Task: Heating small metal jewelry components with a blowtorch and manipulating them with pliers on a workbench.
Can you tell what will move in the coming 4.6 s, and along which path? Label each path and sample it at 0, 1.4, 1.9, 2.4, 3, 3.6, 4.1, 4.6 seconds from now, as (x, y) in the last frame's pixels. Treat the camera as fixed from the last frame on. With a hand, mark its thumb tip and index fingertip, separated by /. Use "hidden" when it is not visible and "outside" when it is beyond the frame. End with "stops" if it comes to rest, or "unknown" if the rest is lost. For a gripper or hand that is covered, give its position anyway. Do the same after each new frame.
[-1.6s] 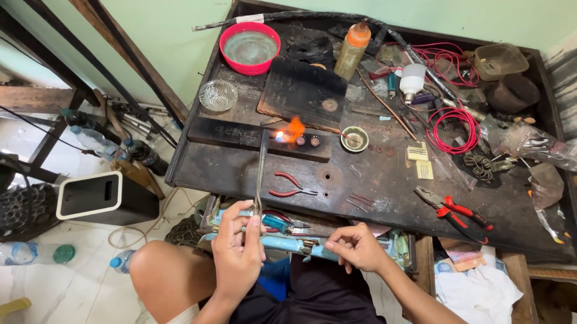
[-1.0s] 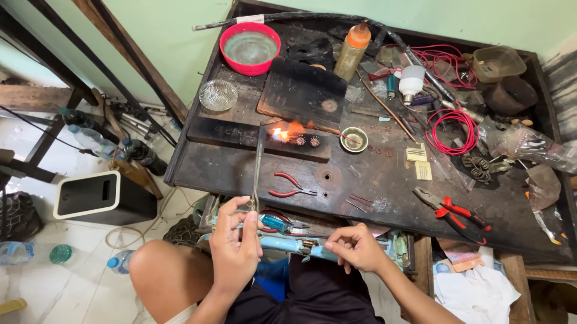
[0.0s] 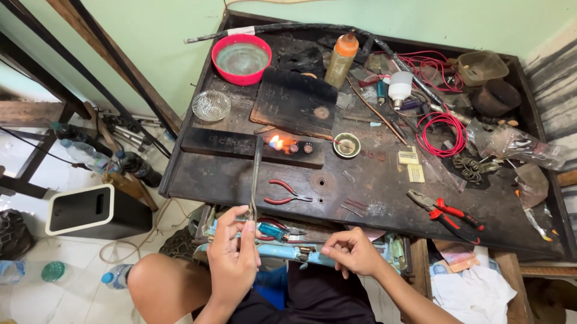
metal blowtorch with angled nozzle: (253, 197) (240, 198) (253, 199) (245, 200) (245, 195) (257, 205) (237, 200) (221, 193)
left hand: (250, 224)/(248, 209) (238, 224)/(235, 210) (250, 228)/(248, 213) (242, 227)/(239, 210) (240, 221)/(239, 205) (253, 236)/(253, 220) (235, 225)/(232, 213) (217, 214)/(214, 204)

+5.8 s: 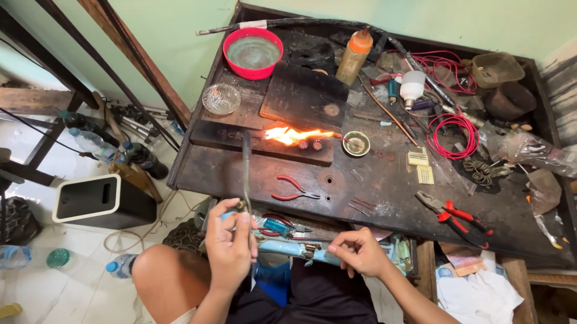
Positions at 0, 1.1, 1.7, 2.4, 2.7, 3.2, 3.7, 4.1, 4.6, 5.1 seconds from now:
metal blowtorch with angled nozzle: (246, 191) (301, 213) (303, 210) (301, 208) stops
left hand: (245, 215)/(238, 203) (293, 243)/(304, 223) (293, 240)/(305, 220) (292, 236)/(302, 217) stops

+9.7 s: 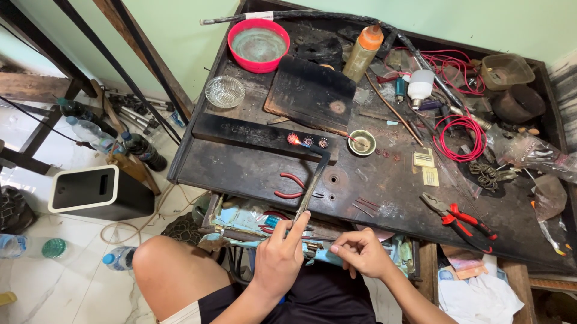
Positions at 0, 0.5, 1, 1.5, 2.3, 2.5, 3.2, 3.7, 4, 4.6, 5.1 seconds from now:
metal blowtorch with angled nozzle: (304, 204) (307, 203) (273, 189) (273, 190) (272, 190) (271, 190) (277, 194) (271, 193) stops
left hand: (295, 234)/(306, 214) (300, 230)/(306, 214) (269, 213)/(267, 199) (267, 215)/(267, 200) (265, 214)/(265, 201) (263, 214)/(264, 201) (272, 221)/(271, 205) (264, 218)/(265, 203) (261, 218)/(261, 202) (261, 213)/(262, 197) (263, 217)/(262, 202)

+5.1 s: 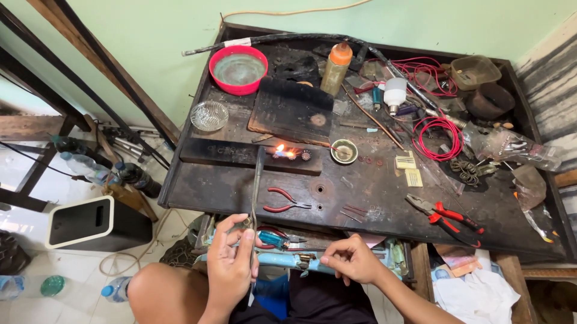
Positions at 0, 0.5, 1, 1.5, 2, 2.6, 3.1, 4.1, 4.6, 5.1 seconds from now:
metal blowtorch with angled nozzle: (253, 206) (253, 210) (257, 212) (260, 213) (283, 221) (243, 195) (248, 211) (249, 206) (263, 209) (252, 208)
left hand: (250, 233)/(249, 218) (249, 236)/(248, 221) (252, 239)/(250, 224) (256, 240)/(255, 225) (277, 248)/(280, 233) (240, 218)/(236, 205) (245, 237)/(243, 222) (246, 230)/(244, 217) (258, 233)/(257, 220) (248, 232)/(247, 219)

